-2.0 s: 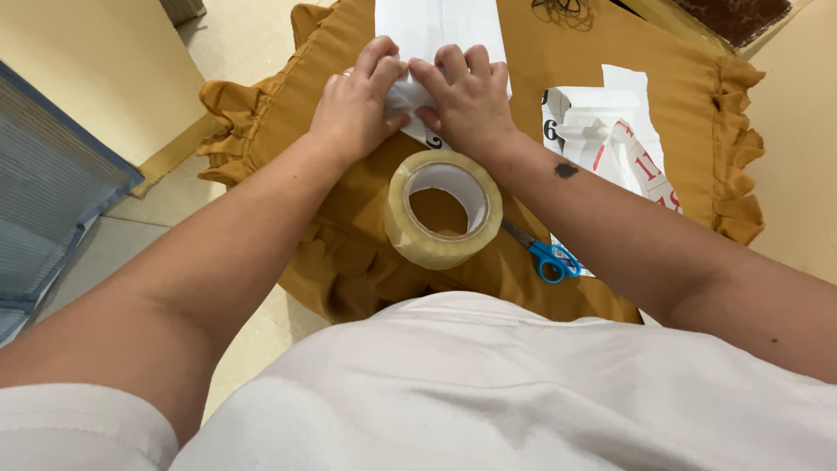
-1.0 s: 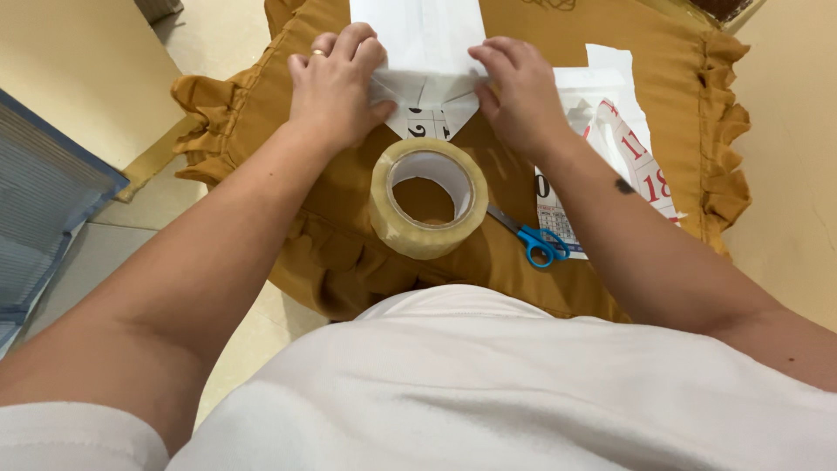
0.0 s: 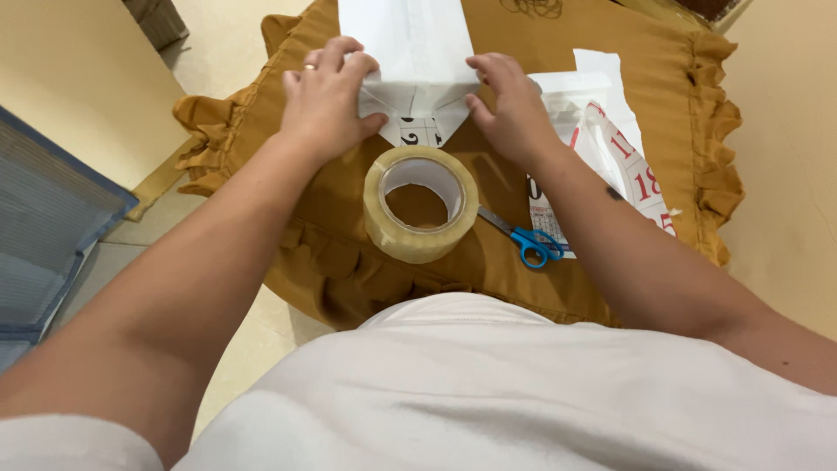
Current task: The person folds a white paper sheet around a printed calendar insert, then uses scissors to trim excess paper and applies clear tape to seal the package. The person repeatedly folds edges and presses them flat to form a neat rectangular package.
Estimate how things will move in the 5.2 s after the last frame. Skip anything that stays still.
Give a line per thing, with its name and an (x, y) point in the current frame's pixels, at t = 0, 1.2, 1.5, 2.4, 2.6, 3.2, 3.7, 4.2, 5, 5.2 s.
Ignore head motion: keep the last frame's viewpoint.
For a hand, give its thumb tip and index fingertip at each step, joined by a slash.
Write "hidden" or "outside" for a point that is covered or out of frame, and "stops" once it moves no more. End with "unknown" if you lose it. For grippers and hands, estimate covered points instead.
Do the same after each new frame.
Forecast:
roll of clear tape: (420, 204) (459, 164) (458, 167) (454, 191) (469, 209) (463, 181) (476, 222) (478, 226) (472, 239) (472, 241)
white paper-wrapped package: (409, 63) (440, 86) stops
left hand: (377, 126)/(370, 72) (458, 198)/(458, 175) (460, 197)/(460, 163) (464, 157)/(469, 170) (466, 157)/(477, 182) (481, 169)/(463, 101) (490, 180)/(486, 138) (504, 197)/(499, 143) (493, 199)/(493, 162) (494, 203)/(494, 164)
right hand: (467, 101)/(471, 63) (522, 151)/(500, 130) (513, 151)/(501, 116) (509, 159)/(504, 150) (527, 180)/(503, 144) (539, 162)/(515, 131) (543, 166)/(546, 163) (562, 188)/(548, 171) (549, 198)/(546, 196) (554, 200)/(549, 195)

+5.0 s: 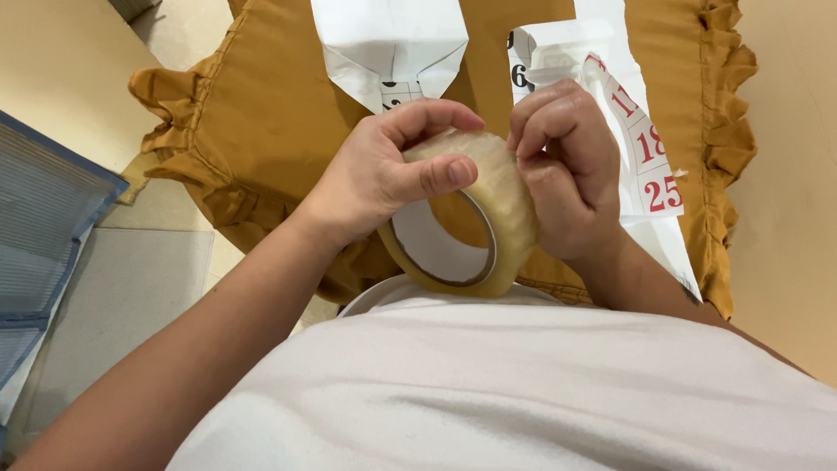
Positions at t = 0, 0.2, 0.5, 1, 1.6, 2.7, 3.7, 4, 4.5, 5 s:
roll of clear tape: (458, 213) (458, 215) (460, 218) (462, 217) (449, 202) (433, 210) (440, 212) (435, 216) (445, 205) (463, 206)
left hand: (474, 169)/(478, 129) (475, 173)/(479, 131) (477, 180)/(479, 138) (482, 180)/(481, 136) (473, 160)/(465, 117) (459, 151)/(451, 131) (440, 135)/(452, 137) (458, 144)/(460, 145) (439, 120)/(462, 135) (446, 127)/(465, 121)
right hand: (540, 164)/(534, 162) (545, 167)/(538, 161) (548, 171)/(539, 161) (558, 178)/(548, 175) (525, 140)/(507, 117) (516, 163)/(518, 146) (504, 142)/(529, 117) (492, 167)/(481, 154) (505, 125)/(511, 140) (501, 116)/(507, 119)

